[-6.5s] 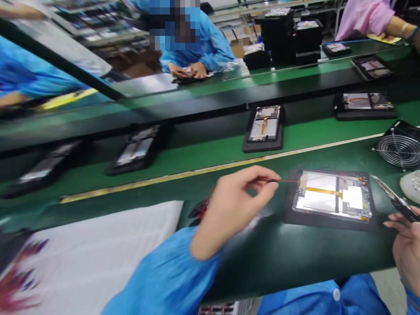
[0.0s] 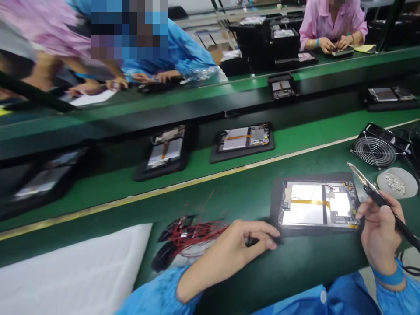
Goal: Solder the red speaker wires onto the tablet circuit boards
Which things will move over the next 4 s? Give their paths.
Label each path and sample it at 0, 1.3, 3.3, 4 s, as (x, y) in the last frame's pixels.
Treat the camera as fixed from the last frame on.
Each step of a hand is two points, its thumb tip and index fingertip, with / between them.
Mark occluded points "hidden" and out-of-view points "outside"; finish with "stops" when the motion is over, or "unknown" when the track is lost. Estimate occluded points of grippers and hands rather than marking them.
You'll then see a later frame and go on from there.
soldering iron: (379, 199) (378, 231) (383, 255) (387, 255)
left hand: (273, 239)/(281, 239) (308, 233)/(311, 235) (323, 214)/(326, 223) (323, 214)/(325, 224)
right hand: (382, 204)/(378, 196) (364, 233)/(368, 218) (399, 278)/(390, 257) (400, 283)/(394, 258)

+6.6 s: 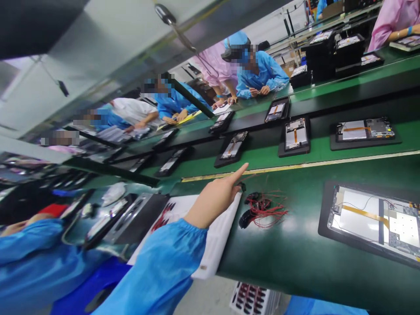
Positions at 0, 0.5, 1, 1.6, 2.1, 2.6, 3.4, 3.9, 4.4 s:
small black speaker with red wires: (241, 186) (229, 171) (335, 187) hidden hidden hidden (340, 191) stops
left hand: (237, 186)/(244, 164) (229, 172)/(234, 145) (331, 188)/(342, 186) (385, 208)/(391, 207) (376, 200)/(374, 204) (390, 217)/(389, 222) (391, 222)/(394, 226) (380, 218)/(381, 228) (380, 219)/(380, 230)

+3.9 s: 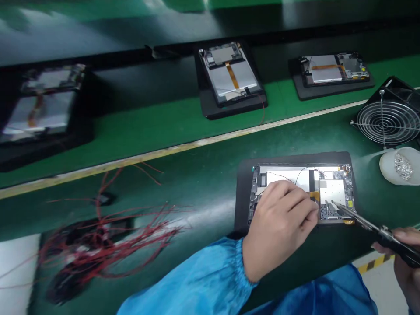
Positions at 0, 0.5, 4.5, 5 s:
soldering iron: (369, 227) (378, 242) hidden hidden
open tablet on black foam pad: (302, 194) (302, 194) (199, 60) (229, 60)
open tablet on black foam pad: (231, 74) (231, 74) (231, 74) (266, 146)
left hand: (313, 201)/(315, 212) (314, 202)/(314, 214) (263, 82)/(252, 76) unknown

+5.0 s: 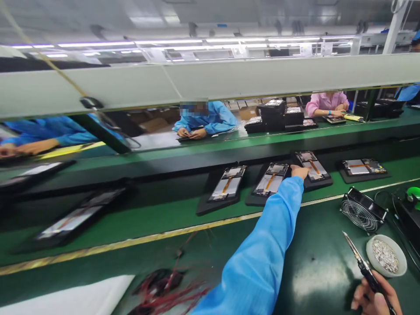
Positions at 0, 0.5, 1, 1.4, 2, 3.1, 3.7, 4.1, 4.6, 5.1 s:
soldering iron: hidden (373, 268) (360, 275) (363, 291) outside hidden outside outside outside outside
open tablet on black foam pad: (301, 208) (296, 278) stops

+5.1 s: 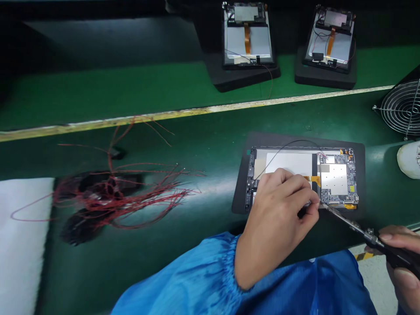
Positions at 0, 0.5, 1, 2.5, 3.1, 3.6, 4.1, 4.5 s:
soldering iron: (375, 241) (374, 240) (381, 239) hidden hidden (391, 179) (394, 183) (380, 203)
small black speaker with red wires: hidden hidden hidden (94, 183) (87, 157) (126, 115) hidden hidden
left hand: (310, 196)/(315, 207) (311, 196)/(315, 208) (307, 197)/(311, 207) (67, 150)/(77, 150) (117, 144)/(104, 148) (154, 117)/(200, 123) (278, 187)/(304, 194) (308, 175)/(309, 185)
right hand: (395, 271)/(383, 247) (389, 265)/(379, 245) (403, 270)/(391, 243) unknown

